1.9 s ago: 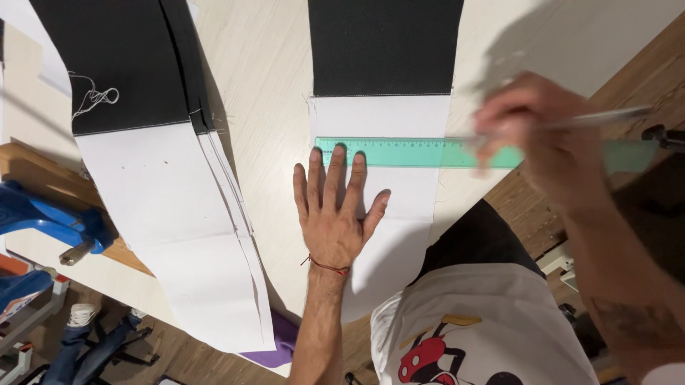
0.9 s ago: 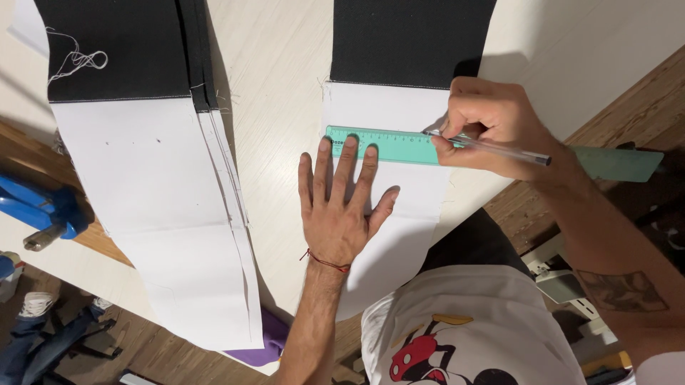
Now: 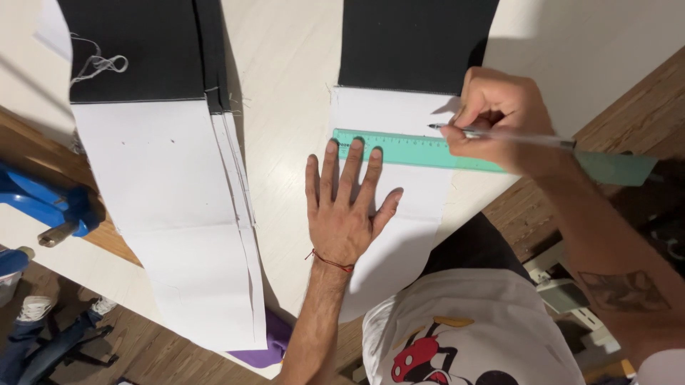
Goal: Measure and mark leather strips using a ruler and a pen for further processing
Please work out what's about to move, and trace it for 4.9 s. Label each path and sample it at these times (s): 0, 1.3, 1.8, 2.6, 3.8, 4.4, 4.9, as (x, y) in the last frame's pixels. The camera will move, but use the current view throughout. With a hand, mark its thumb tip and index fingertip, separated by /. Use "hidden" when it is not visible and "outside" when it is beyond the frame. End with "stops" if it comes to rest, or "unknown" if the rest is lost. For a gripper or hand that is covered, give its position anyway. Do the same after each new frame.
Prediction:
green plastic ruler: (495, 157) (464, 158) (487, 172) (494, 131) (284, 219) stops
clear ballpoint pen: (501, 136) (428, 143) (523, 79) hidden outside stops
yellow seam ripper: hidden hidden hidden outside (393, 27) (446, 131) (441, 136)
black and white leather strip: (417, 43) (417, 43) (417, 43) (417, 43) outside outside outside
left hand: (405, 190)/(377, 152) (403, 189)/(377, 150) (407, 191)/(380, 154) (385, 242)/(382, 223) (415, 189)/(370, 179) (422, 133)/(393, 120) (408, 148)/(394, 137)
right hand: (437, 132)/(465, 130) (392, 135)/(412, 133) (494, 87)/(527, 68) outside (398, 18)/(381, 4) (440, 120)/(440, 114) (433, 129)/(449, 122)

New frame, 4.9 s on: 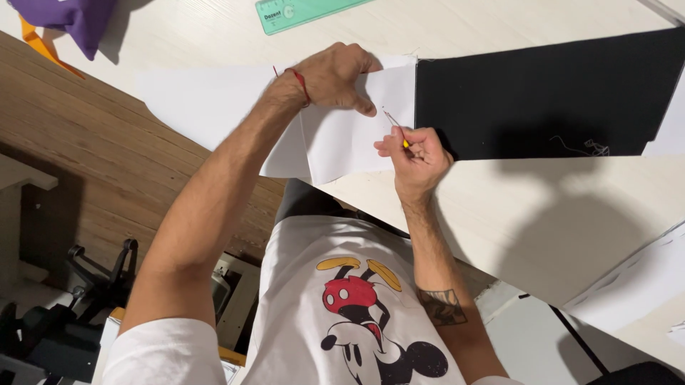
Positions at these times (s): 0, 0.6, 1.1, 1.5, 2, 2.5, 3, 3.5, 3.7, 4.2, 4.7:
yellow seam ripper: (401, 136) (400, 135) (395, 126) (395, 121) (396, 123) (388, 127) (388, 120) (392, 118) (390, 119) (421, 113) (420, 109)
left hand: (371, 115)/(375, 101) (378, 112)/(379, 98) (374, 114)/(378, 83) (375, 116)/(382, 84) (378, 118)/(383, 86) (376, 111)/(383, 94) (376, 104)/(381, 94) (372, 105)/(378, 94) (374, 104)/(382, 93) (384, 108)/(394, 96) (380, 104)/(388, 97)
right hand: (393, 130)/(399, 140) (389, 128)/(397, 135) (387, 130)/(388, 131) (386, 128)/(387, 130) (384, 126)/(387, 133) (375, 119)/(364, 134) (375, 115)/(358, 131) (380, 116)/(364, 129) (379, 119)/(366, 128) (412, 114)/(406, 109) (409, 109)/(401, 109)

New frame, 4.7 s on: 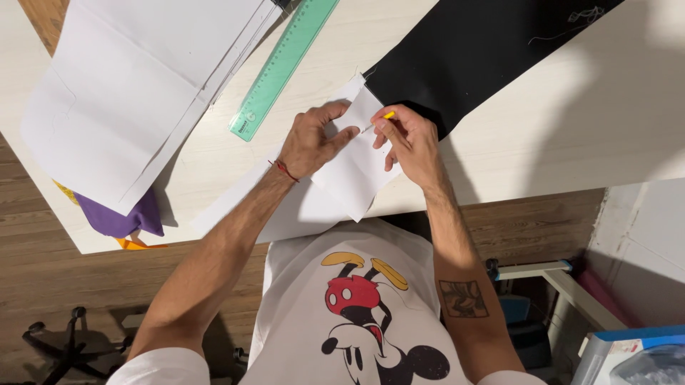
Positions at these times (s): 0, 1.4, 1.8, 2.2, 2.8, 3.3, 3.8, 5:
yellow seam ripper: (383, 119) (399, 177) (399, 178) (398, 177) (403, 177) (404, 182) (404, 181) (395, 166)
black and white leather strip: (487, 35) (450, 72) (449, 75) (450, 74) (451, 72) (452, 72) (445, 74) (446, 73)
left hand: (354, 132)/(357, 121) (366, 150)/(363, 123) (373, 152)/(368, 125) (370, 151)/(367, 124) (367, 157)/(363, 125) (373, 159)/(367, 127) (367, 157)/(361, 127) (362, 154)/(357, 123)
right hand: (379, 119)/(374, 122) (387, 171)/(393, 172) (387, 169)/(393, 171) (388, 170)/(393, 171) (390, 174)/(394, 171) (394, 176)/(398, 172) (391, 175)/(393, 170) (390, 169)/(391, 166)

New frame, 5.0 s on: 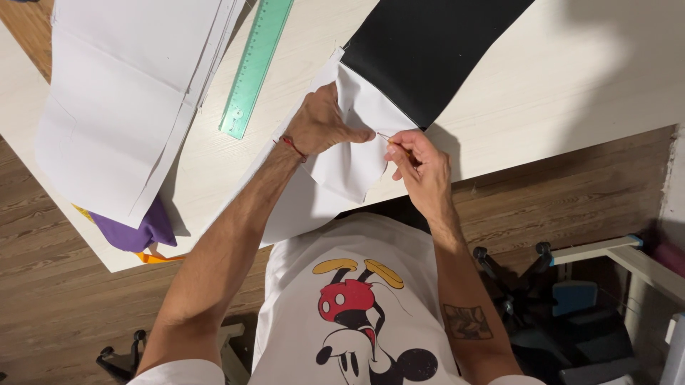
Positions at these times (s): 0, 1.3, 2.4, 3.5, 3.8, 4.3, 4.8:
yellow seam ripper: (396, 142) (379, 154) (401, 148) (397, 134) (414, 131) (471, 107) outside
black and white leather strip: (437, 32) (431, 39) (428, 40) (425, 40) (433, 29) outside outside
left hand: (361, 138)/(352, 106) (366, 139)/(362, 106) (361, 140)/(357, 109) (366, 136)/(358, 110) (362, 141)/(354, 108) (309, 170)/(273, 135) (320, 198)/(275, 167)
right hand: (390, 147)/(391, 143) (371, 153)/(368, 161) (395, 146)/(395, 138) (391, 133)/(386, 132) (410, 133)/(404, 129) (471, 113)/(473, 103) outside

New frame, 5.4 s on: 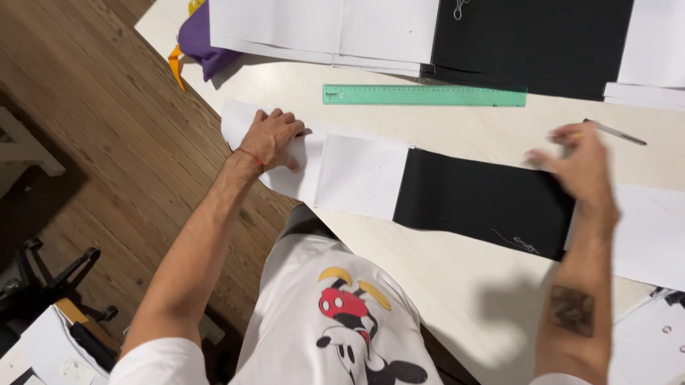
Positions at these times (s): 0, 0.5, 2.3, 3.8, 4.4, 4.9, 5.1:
green plastic ruler: (425, 95) (425, 95) (425, 95) (456, 198) (462, 197) (470, 201) (472, 202)
yellow seam ripper: (565, 143) (535, 164) hidden (485, 203) (466, 214) stops
black and white leather strip: (484, 201) (484, 157) outside (517, 59) stops
left hand: (297, 173)/(307, 132) (279, 133)/(268, 128) (312, 21)/outside (372, 192)/(375, 183) (398, 210)/(402, 190) stops
right hand: (527, 155)/(557, 134) (512, 196)/(533, 165) unknown

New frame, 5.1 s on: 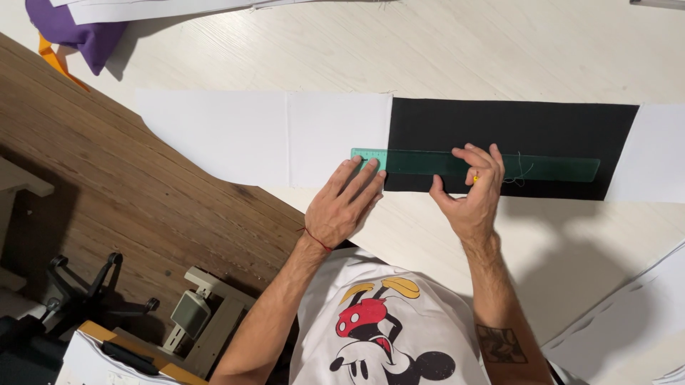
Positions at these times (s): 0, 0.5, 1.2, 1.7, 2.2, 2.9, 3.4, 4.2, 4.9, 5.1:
clear ballpoint pen: (661, 3) (661, 3) (661, 3) (661, 3) (661, 3) (661, 3) (661, 3) (661, 3) (676, 9) (670, 12)
yellow seam ripper: (475, 179) (476, 176) (472, 176) (478, 187) (463, 180) (464, 171) (461, 169) (502, 150) (523, 53) (523, 53)
right hand: (436, 174)/(461, 186) (437, 175)/(462, 186) (437, 176)/(462, 179) (476, 194)/(469, 195) (455, 179)/(457, 170) (461, 175)/(465, 165) (455, 173)/(456, 170) (499, 153)/(490, 141) (639, 14)/outside (679, 19)/(681, 1)

